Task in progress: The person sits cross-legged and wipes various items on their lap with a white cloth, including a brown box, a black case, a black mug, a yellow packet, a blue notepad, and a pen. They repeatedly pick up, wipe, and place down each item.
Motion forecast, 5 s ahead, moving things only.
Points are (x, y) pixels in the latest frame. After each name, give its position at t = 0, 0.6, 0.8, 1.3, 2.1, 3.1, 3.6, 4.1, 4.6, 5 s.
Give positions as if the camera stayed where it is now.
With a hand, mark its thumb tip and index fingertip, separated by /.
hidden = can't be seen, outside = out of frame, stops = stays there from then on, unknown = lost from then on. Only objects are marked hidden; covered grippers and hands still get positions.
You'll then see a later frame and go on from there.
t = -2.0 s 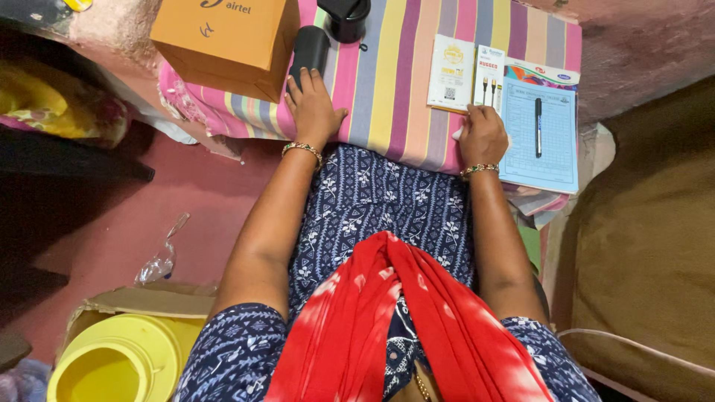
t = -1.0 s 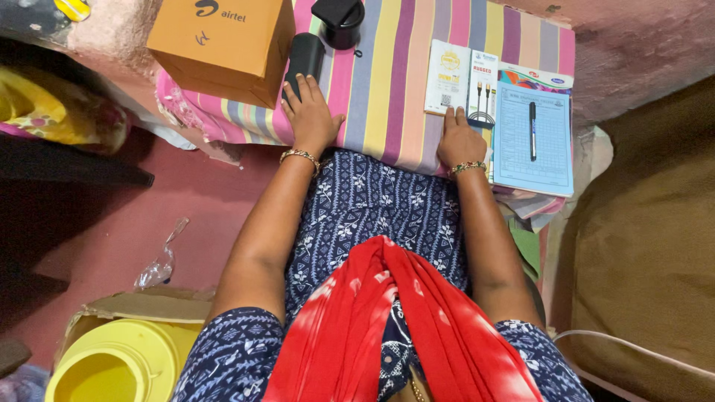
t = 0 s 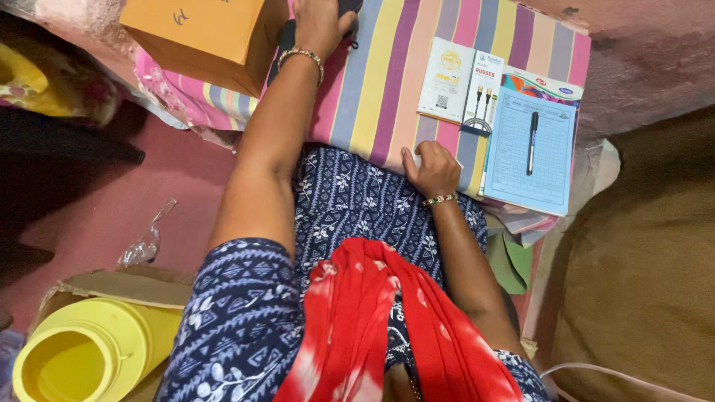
white cloth: hidden (445, 151) (400, 161) (402, 180) (422, 169) hidden hidden hidden hidden (427, 165)
small black rectangular device: (356, 62) (392, 157) (394, 164) (400, 182) (410, 216) (468, 156) (472, 149) (467, 146) (459, 159) (459, 159)
black glasses case: (281, 50) (281, 50) (281, 50) (281, 50) (281, 50) (281, 50) (281, 50) (281, 50) (297, 46) (370, 120)
left hand: (352, 17)/(335, 2) (357, 119)/(406, 135) (370, 150)/(424, 164) (406, 199)/(407, 198) (412, 179)/(431, 186) (396, 156)/(408, 160) (398, 156)/(411, 167) (345, 101)/(313, 67) (320, 74)/(292, 39) (363, 154)/(355, 95)
right hand: (404, 149)/(419, 155) (446, 162)/(449, 137) (388, 194)/(393, 162) (411, 195)/(405, 179) (430, 183)/(427, 163) (471, 166)/(474, 156) (477, 158)/(478, 158) (475, 157)/(477, 162) (442, 162)/(452, 166) (431, 164)/(438, 142)

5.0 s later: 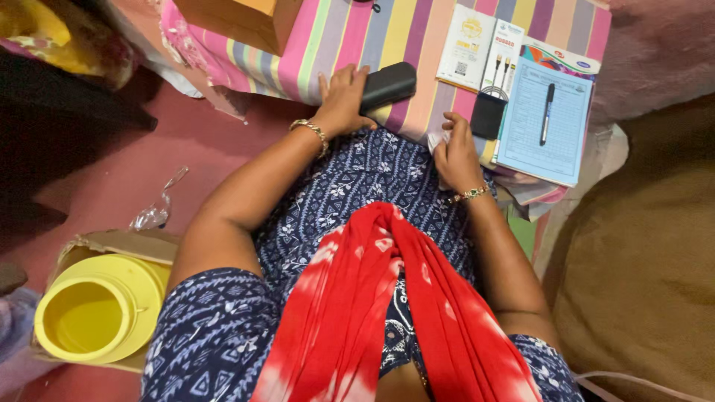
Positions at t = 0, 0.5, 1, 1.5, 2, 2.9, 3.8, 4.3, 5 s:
white cloth: (437, 140) (333, 83) (380, 69) (424, 104) (427, 122) (381, 131) (363, 130) (382, 118) (444, 166)
black glasses case: (383, 87) (389, 87) (364, 95) (380, 97) (377, 102) hidden (345, 72) (415, 79) (377, 97)
left hand: (371, 129)/(365, 66) (353, 101)/(347, 77) (361, 122)/(349, 82) (369, 91)/(349, 79) (370, 80)/(349, 78) (400, 141)/(394, 137) (333, 53)/(339, 45) (404, 125)/(409, 109) (381, 93)/(381, 95)
right hand: (441, 138)/(449, 116) (336, 96)/(335, 71) (386, 71)/(388, 69) (433, 98)/(427, 81) (450, 132)/(436, 106) (372, 123)/(375, 114) (372, 154)/(364, 127) (389, 127)/(396, 82) (443, 157)/(433, 151)

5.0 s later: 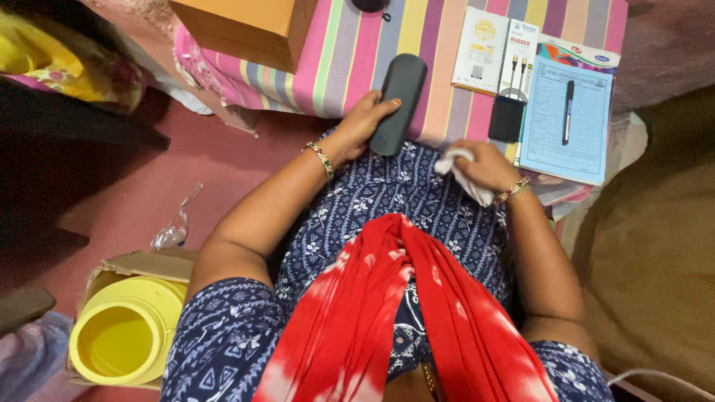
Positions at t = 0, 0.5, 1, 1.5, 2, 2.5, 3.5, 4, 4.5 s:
white cloth: (460, 170) (426, 198) (422, 202) (423, 200) (424, 199) (426, 198) (429, 110) (445, 105) (453, 137)
black glasses case: (398, 104) (424, 46) (432, 41) (442, 32) stops
round black mug with lid: (369, 4) (369, 4) (369, 4) (369, 4) outside (410, 69) (419, 130) (426, 126) (422, 118)
left hand: (398, 100)/(398, 102) (421, 54)/(408, 44) (427, 89)/(409, 40) (440, 82)/(423, 32) outside (400, 107)/(392, 35) (428, 157)/(431, 100) (424, 159)/(427, 100) (425, 151)/(423, 96)
right hand: (460, 161)/(449, 155) (421, 201)/(420, 196) (420, 198)/(417, 192) (421, 198)/(418, 192) (423, 198)/(422, 196) (410, 192)/(413, 183) (438, 131)/(424, 112) (451, 121)/(437, 106) (476, 152)/(452, 138)

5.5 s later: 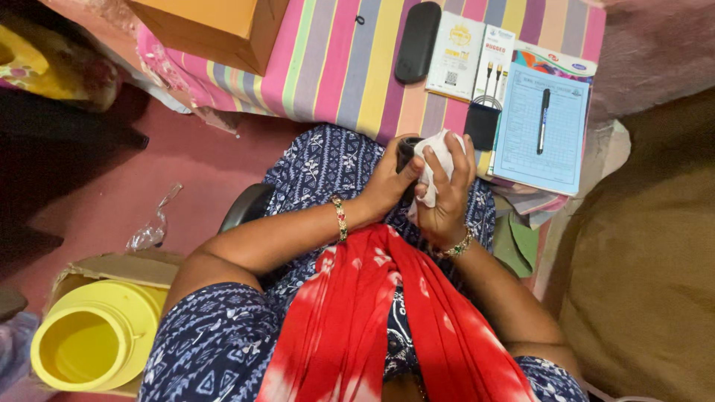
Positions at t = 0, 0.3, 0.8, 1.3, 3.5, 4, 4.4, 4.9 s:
white cloth: (436, 162) (448, 166) (457, 170) (431, 197) (393, 210) (392, 207) (396, 201) (423, 113)
round black mug with lid: (409, 156) (420, 163) (425, 172) (423, 156) (432, 121) stops
orange-brown Airtel box: (210, 27) (210, 27) (210, 27) (210, 27) (304, 41) (311, 49) (307, 73) (346, 158)
left hand: (419, 162)/(419, 139) (408, 135)/(424, 149) (400, 138)/(427, 148) (427, 172)/(423, 123) (305, 3)/(287, 7) (340, 21)/(321, 16) (332, 82)/(293, 27) (368, 209)/(311, 109)
right hand: (419, 184)/(428, 150) (463, 161)/(457, 132) (471, 171)/(465, 133) (440, 156)/(424, 147) (389, 205)/(385, 195) (387, 205)/(384, 194) (402, 204)/(382, 184) (430, 104)/(436, 71)

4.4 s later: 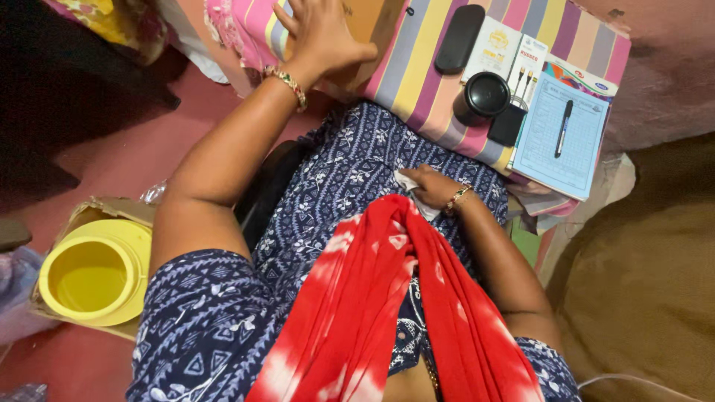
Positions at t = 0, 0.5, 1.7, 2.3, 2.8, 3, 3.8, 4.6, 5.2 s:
white cloth: (410, 189) (457, 101) (474, 129) (447, 98) (378, 155) (372, 134) (358, 71) (438, 170) (395, 158)
orange-brown Airtel box: (360, 39) (396, 123) (368, 107) (379, 132) (384, 102) (382, 103) (384, 107) (341, 138) (361, 151)
left hand: (371, 58)/outside (390, 188)/(354, 78) (304, 88)/(327, 72) (328, 94)/(341, 61) (347, 87)/(311, 67) (351, 88)/(308, 68) (315, 73)/(322, 60) (372, 33)/(369, 22) (346, 59)/(368, 89)
right hand: (416, 193)/(399, 171) (467, 92)/(477, 62) (481, 140)/(484, 113) (449, 127)/(447, 77) (364, 196)/(360, 157) (365, 177)/(351, 137) (341, 111)/(328, 65) (414, 191)/(443, 139) (387, 181)/(375, 134)

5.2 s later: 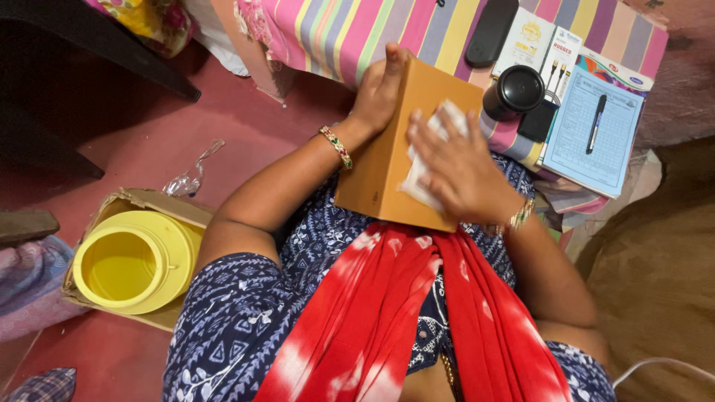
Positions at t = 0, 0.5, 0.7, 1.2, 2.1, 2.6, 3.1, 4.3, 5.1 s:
white cloth: (433, 151) (418, 98) (414, 144) (482, 195) (432, 117) (412, 48) (409, 135) (440, 173) (434, 182)
orange-brown Airtel box: (409, 143) (412, 161) (417, 130) (429, 129) (415, 94) (414, 103) (421, 95) (365, 33) outside
left hand: (389, 48)/(406, 80) (376, 59)/(421, 64) (381, 48)/(409, 79) (383, 54)/(391, 94) (395, 52)/(379, 28) (366, 39)/(382, 36) (389, 50)/(377, 35) outside outside
right hand: (424, 174)/(414, 126) (391, 116)/(396, 51) (382, 194)/(366, 136) (466, 189)/(477, 154) (417, 132)/(429, 90) (396, 51)/(404, 10) (392, 165)/(376, 142) (458, 193)/(434, 176) (454, 195)/(430, 182)

